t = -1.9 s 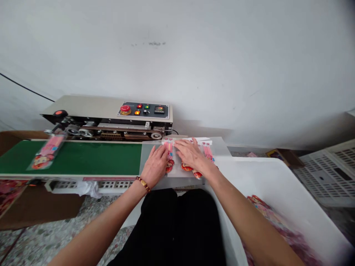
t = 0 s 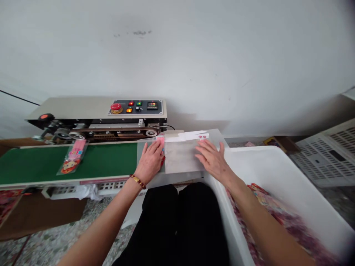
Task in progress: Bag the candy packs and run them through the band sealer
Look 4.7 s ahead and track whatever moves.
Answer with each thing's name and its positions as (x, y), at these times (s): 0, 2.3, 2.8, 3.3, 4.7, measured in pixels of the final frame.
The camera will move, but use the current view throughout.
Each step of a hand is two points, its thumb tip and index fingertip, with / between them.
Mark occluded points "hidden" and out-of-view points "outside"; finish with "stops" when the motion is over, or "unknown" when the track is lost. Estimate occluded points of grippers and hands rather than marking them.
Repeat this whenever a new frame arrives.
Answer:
stack of doll-face candy packs: hidden (240, 195) (241, 197) (263, 198) (186, 152)
right hand: (199, 153)/(194, 148) (246, 217)/(239, 197) (246, 209)/(238, 197) (275, 197)/(271, 198) (183, 140)/(187, 130)

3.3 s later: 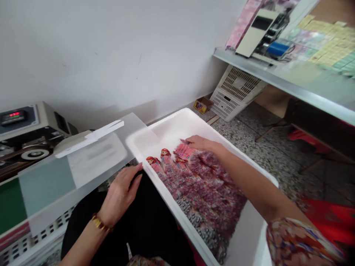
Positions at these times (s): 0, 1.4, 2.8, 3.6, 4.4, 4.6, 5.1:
stack of doll-face candy packs: (184, 151) (101, 153) (94, 156) (94, 157) (97, 153) (96, 154) (99, 154)
pink candy pack with doll face: hidden (82, 161) outside hidden hidden hidden hidden
pink candy pack with doll face: hidden hidden (49, 176) outside hidden hidden hidden
pink candy pack with doll face: hidden hidden (68, 167) (48, 177) outside stops
pink candy pack with doll face: hidden hidden hidden (71, 167) (54, 173) (55, 173) outside
pink candy pack with doll face: hidden hidden hidden hidden hidden (72, 165) (57, 171)
left hand: (141, 177)/(144, 165) (81, 159)/(82, 150) (62, 176)/(66, 163) (64, 173)/(69, 158) (24, 186)/(35, 172) (64, 171)/(66, 159) (41, 180)/(50, 167)
right hand: (190, 146)/(188, 148) (89, 142)/(94, 129) (82, 159)/(77, 155) (83, 160)/(78, 156) (59, 167)/(57, 163) (73, 160)/(66, 157) (79, 161)/(70, 159)

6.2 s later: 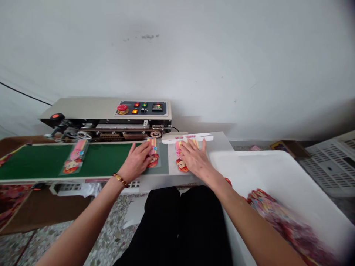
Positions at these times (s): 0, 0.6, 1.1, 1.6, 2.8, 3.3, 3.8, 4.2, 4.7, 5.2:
stack of doll-face candy packs: (189, 154) (189, 151) (191, 151) (165, 151) hidden hidden hidden hidden hidden hidden
pink candy pack with doll face: (153, 153) (85, 155) (85, 155) hidden hidden hidden hidden hidden hidden hidden
pink candy pack with doll face: (181, 157) (156, 153) (102, 154) (102, 154) hidden hidden hidden hidden hidden hidden
pink candy pack with doll face: hidden hidden (172, 154) (130, 151) hidden hidden hidden hidden hidden hidden
stack of doll-face candy packs: hidden hidden hidden hidden (239, 199) (239, 200) (248, 195) (290, 206) (232, 158) (200, 154)
left hand: (149, 156)/(152, 148) (153, 157)/(156, 147) (170, 156)/(174, 148) (141, 154)/(145, 147) unknown
right hand: (181, 153)/(178, 146) (184, 155)/(180, 149) (186, 152)/(180, 145) (165, 153)/(162, 145) (237, 222)/(227, 195) (231, 212)/(226, 199) (253, 190)/(240, 180) (294, 194)/(270, 182) (226, 156)/(218, 144) (196, 144)/(201, 138)

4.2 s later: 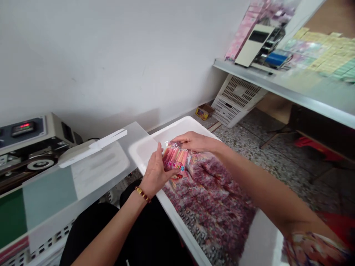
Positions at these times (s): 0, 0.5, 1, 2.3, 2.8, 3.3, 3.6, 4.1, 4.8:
stack of doll-face candy packs: (175, 159) (109, 151) (99, 159) (92, 161) (93, 160) (102, 153) stops
pink candy pack with doll face: hidden hidden hidden (73, 176) (70, 178) (62, 184) (58, 187) (59, 186) outside
pink candy pack with doll face: hidden hidden hidden hidden hidden (77, 177) (78, 176) (61, 181) (50, 187)
left hand: (176, 168)/(160, 142) (124, 153)/(115, 143) (100, 163)/(98, 151) (71, 181)/(80, 167) (72, 179)/(73, 166) (76, 180)/(82, 169) (75, 180)/(80, 169) (72, 180)/(77, 169) (55, 188)/(61, 174)
right hand: (182, 148)/(169, 148) (123, 148)/(117, 139) (105, 148)/(113, 138) (92, 167)/(85, 162) (84, 171)/(79, 167) (80, 159)/(73, 161) (75, 158)/(73, 162) (86, 157)/(80, 158) (69, 175)/(63, 170)

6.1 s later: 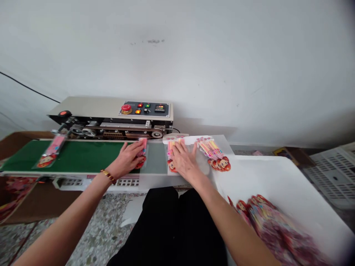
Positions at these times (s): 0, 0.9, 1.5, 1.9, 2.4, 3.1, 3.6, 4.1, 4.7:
stack of doll-face candy packs: (214, 154) (214, 154) (214, 154) (205, 154) (187, 153) hidden hidden hidden hidden
pink candy pack with doll face: (142, 153) (52, 150) hidden hidden hidden hidden hidden hidden hidden
pink candy pack with doll face: (172, 157) (125, 151) (63, 151) (63, 151) hidden hidden hidden hidden hidden
pink candy pack with doll face: hidden (168, 156) (169, 154) (144, 152) (92, 151) (92, 151) hidden hidden hidden
pink candy pack with doll face: hidden hidden hidden hidden hidden (172, 157) (171, 162) (167, 161) (159, 157)
pink candy pack with doll face: hidden hidden hidden hidden hidden (182, 160) (181, 170) stops
left hand: (144, 155)/(148, 146) (142, 154)/(147, 147) (164, 158)/(169, 150) (137, 155)/(143, 148) (173, 155)/(178, 148) (173, 155)/(178, 147) (172, 159)/(177, 150) (167, 152)/(163, 139) (156, 138)/(156, 133)
right hand: (174, 154)/(170, 148) (169, 154)/(163, 150) (183, 156)/(176, 145) (198, 159)/(197, 149) (180, 155)/(176, 147) (192, 141)/(187, 143) (178, 139)/(173, 142) (180, 139)/(174, 141) (172, 140)/(169, 138)

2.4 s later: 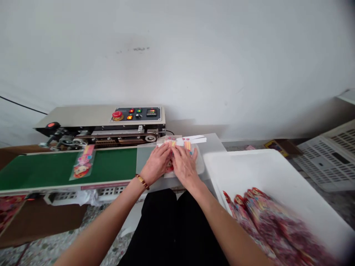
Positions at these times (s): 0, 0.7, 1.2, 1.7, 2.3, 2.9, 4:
pink candy pack with doll face: hidden (167, 160) (166, 164) (162, 164) (153, 160) (150, 160) (156, 173)
pink candy pack with doll face: hidden (176, 161) (176, 172) stops
left hand: (167, 158)/(172, 150) (167, 157)/(172, 149) (167, 162)/(172, 152) (162, 155)/(157, 142) (148, 142)/(148, 138) (149, 150)/(147, 154) (147, 155)/(145, 158)
right hand: (174, 157)/(170, 149) (185, 142)/(180, 144) (172, 141)/(167, 145) (173, 141)/(168, 143) (165, 143)/(162, 141) (153, 149)/(155, 152) (153, 153)/(157, 156)

